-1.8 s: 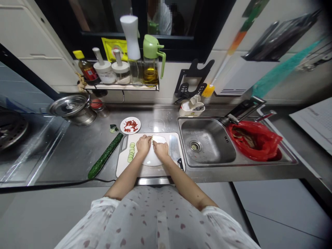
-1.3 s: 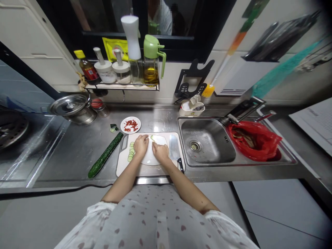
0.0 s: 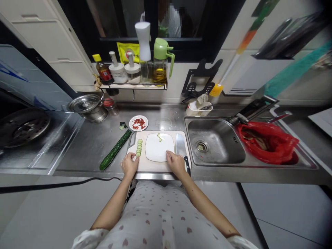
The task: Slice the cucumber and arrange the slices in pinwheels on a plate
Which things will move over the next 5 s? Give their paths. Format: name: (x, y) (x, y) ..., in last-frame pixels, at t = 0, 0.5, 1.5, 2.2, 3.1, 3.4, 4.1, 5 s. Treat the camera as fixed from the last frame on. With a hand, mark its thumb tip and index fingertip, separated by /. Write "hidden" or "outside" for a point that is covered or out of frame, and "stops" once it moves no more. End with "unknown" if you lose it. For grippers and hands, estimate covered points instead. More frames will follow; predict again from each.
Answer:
thin cucumber slice: (137, 156) (137, 155) (156, 145) (158, 146) (158, 147) (158, 147) (160, 143) (160, 138)
left hand: (138, 156)/(135, 156) (136, 157)/(137, 153) (151, 144)/(152, 143) (158, 146)/(154, 138) (157, 146)/(153, 137) (158, 146)/(154, 138) (158, 145)/(157, 144) (157, 138)/(158, 137)

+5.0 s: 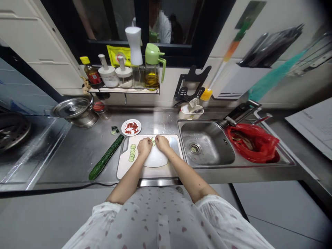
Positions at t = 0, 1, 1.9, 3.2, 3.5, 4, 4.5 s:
thin cucumber slice: (131, 159) (131, 159) (131, 159) (131, 159) (131, 159) (138, 156) (152, 150)
left hand: (151, 143)/(151, 141) (152, 141)/(151, 141) (152, 140)/(151, 141) (131, 161)/(126, 158) (132, 160)/(128, 160) (138, 154)/(136, 154) (155, 153)/(152, 148)
right hand: (157, 139)/(156, 140) (158, 139)/(158, 138) (159, 139)/(159, 139) (160, 159)/(158, 161) (160, 160)/(159, 161) (160, 157)/(159, 158) (155, 151)/(154, 152)

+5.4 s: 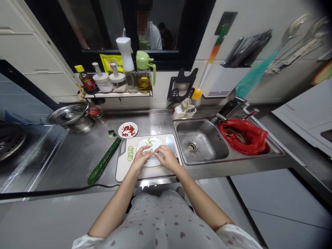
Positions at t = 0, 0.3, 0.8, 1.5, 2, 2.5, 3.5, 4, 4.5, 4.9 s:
thin cucumber slice: (153, 152) (153, 152) (156, 154) (158, 153) (158, 154) (158, 154) (159, 148) stops
left hand: (154, 153)/(150, 146) (154, 152)/(150, 145) (157, 153)/(153, 146) (156, 154)/(157, 149) (156, 154)/(157, 152) (157, 153)/(158, 151) (159, 148)/(159, 146) stops
right hand: (155, 152)/(154, 154) (155, 152)/(155, 155) (157, 154)/(157, 156) (159, 155)/(160, 156) (160, 157)/(160, 157) (161, 158)/(160, 157) (162, 153)/(161, 151) stops

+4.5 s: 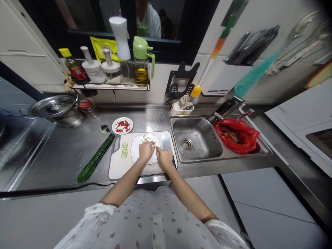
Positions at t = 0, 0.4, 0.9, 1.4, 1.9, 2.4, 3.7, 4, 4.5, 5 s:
thin cucumber slice: (124, 156) (124, 156) (124, 156) (124, 156) (124, 156) (123, 156) (138, 150) (141, 147) (143, 149) (143, 149)
left hand: (154, 146)/(154, 144) (155, 146)/(154, 144) (155, 146)/(154, 144) (155, 146)/(155, 144) (143, 155)/(143, 155) (122, 158)/(119, 156) (138, 150)/(135, 147) (133, 144)/(139, 145) (141, 149)/(138, 140) (143, 150)/(138, 139)
right hand: (158, 151)/(157, 149) (158, 151)/(158, 151) (157, 150)/(158, 149) (156, 151)/(156, 149) (152, 159)/(151, 158) (152, 159)/(150, 158) (140, 149)/(139, 149) (144, 146)/(142, 146) (144, 149)/(145, 151) (144, 149)/(146, 150)

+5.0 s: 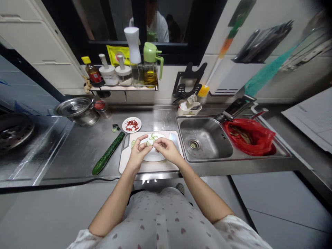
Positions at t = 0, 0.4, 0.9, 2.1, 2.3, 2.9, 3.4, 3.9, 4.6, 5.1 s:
thin cucumber slice: (153, 145) (153, 144) (157, 143) (164, 144) stops
left hand: (153, 145)/(148, 135) (154, 145)/(148, 135) (157, 143)/(153, 140) (161, 146)/(161, 145) stops
right hand: (153, 144)/(155, 146) (153, 143)/(156, 146) (157, 142)/(161, 143) (165, 143)/(165, 143) (165, 143)/(165, 142) (168, 144)/(167, 144) (166, 147)/(165, 146) (165, 148)/(165, 147) (166, 147)/(165, 146) (168, 145)/(168, 144)

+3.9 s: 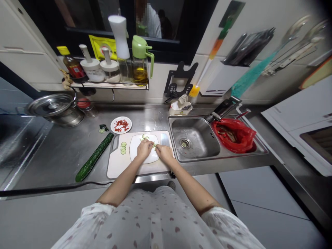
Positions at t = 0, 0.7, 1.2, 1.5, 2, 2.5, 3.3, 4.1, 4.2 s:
left hand: (152, 145)/(154, 144) (153, 145)/(154, 144) (153, 145)/(154, 144) (153, 145)/(154, 144) (153, 145)/(153, 143) (148, 153)/(149, 151) (121, 154)/(118, 152) (124, 151)/(122, 150) (127, 149)/(125, 148)
right hand: (156, 149)/(156, 147) (157, 148)/(156, 146) (159, 146)/(160, 145) (159, 144)/(160, 145) (159, 144)/(160, 143) (152, 155)/(151, 154) (153, 157)/(152, 157) (153, 158)/(151, 157) (151, 155)/(149, 155)

